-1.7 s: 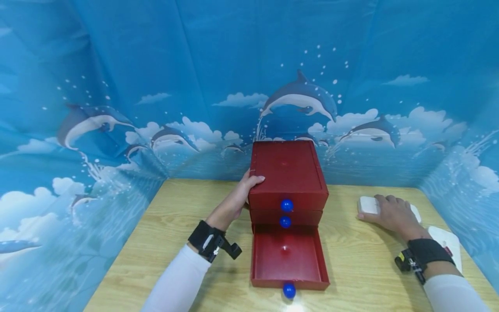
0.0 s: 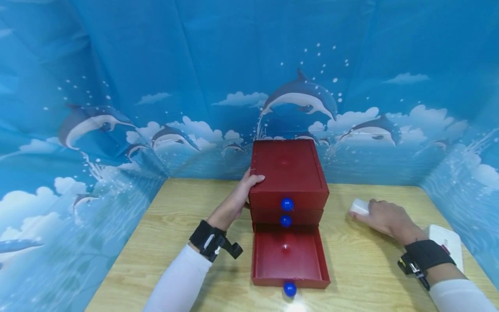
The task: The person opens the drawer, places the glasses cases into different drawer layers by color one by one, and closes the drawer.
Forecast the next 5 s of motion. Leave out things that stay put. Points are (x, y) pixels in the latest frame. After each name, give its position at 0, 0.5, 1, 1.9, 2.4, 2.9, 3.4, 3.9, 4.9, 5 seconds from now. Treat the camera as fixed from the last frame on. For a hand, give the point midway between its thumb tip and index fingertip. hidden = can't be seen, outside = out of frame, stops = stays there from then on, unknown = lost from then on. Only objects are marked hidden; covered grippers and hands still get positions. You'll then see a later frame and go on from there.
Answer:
white glasses case: (379, 217) (367, 222) (357, 230) (327, 242) (307, 242) (302, 249) (297, 249) (292, 248) (288, 240) (289, 240)
right hand: (362, 213) (350, 219) (340, 230) (308, 244) (288, 247) (284, 255) (277, 255) (273, 254) (272, 247) (272, 246)

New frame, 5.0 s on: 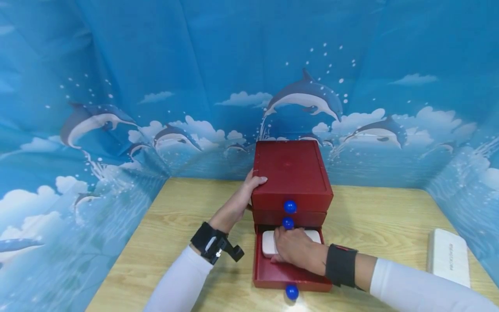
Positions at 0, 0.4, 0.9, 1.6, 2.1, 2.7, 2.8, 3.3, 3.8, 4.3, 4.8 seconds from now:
right hand: (274, 248) (273, 246) (275, 247) (276, 251) (281, 258) (290, 261) (294, 261) (323, 249) (353, 231) (386, 223) (414, 232)

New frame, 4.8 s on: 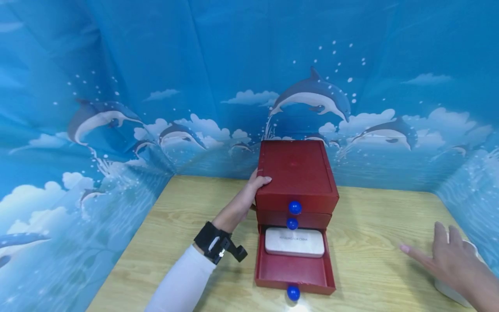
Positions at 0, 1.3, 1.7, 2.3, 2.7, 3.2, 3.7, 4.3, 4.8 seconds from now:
white glasses case: (458, 269) (457, 269) (451, 269) (441, 270) (435, 268) (415, 265) (399, 259) (376, 255) (348, 253)
right hand: (423, 237) (451, 260) unknown

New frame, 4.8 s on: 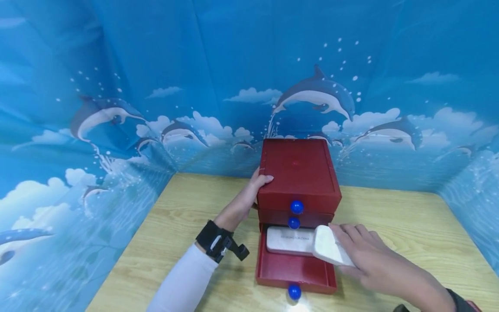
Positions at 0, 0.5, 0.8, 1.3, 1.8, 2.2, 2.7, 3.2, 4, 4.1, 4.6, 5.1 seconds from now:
white glasses case: (352, 253) (325, 253) (320, 250) (311, 254) (302, 258) (298, 259) (295, 259) (300, 267) (302, 269) (302, 269) (302, 271) (303, 262)
right hand: (332, 246) (309, 250) (302, 249) (295, 254) (288, 259) (284, 261) (282, 262) (286, 269) (285, 266) (285, 266) (284, 267) (292, 271)

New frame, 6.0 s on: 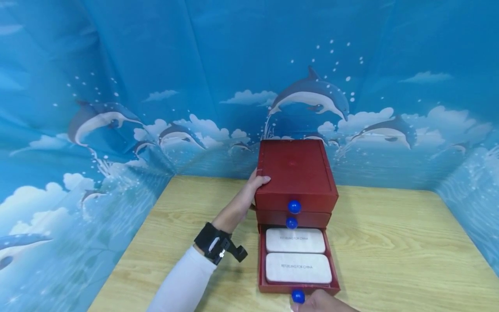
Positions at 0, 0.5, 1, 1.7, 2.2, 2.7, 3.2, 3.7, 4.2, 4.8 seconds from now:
red drawer with blue knob: (297, 262) (296, 260) (293, 253) (293, 247) (293, 244) (292, 244) (292, 244) (292, 241) (292, 237) (291, 232)
right hand: outside (292, 302) (285, 292) (287, 285) (285, 282) (282, 277) (282, 276) (284, 271) (283, 258) (284, 243)

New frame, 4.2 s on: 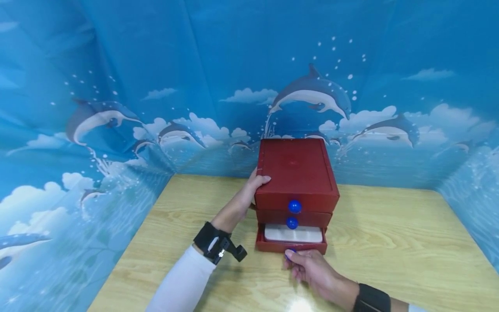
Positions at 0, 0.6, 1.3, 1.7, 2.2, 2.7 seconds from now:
right hand: (284, 258) (285, 243) (285, 238) (285, 238) (285, 252) unknown

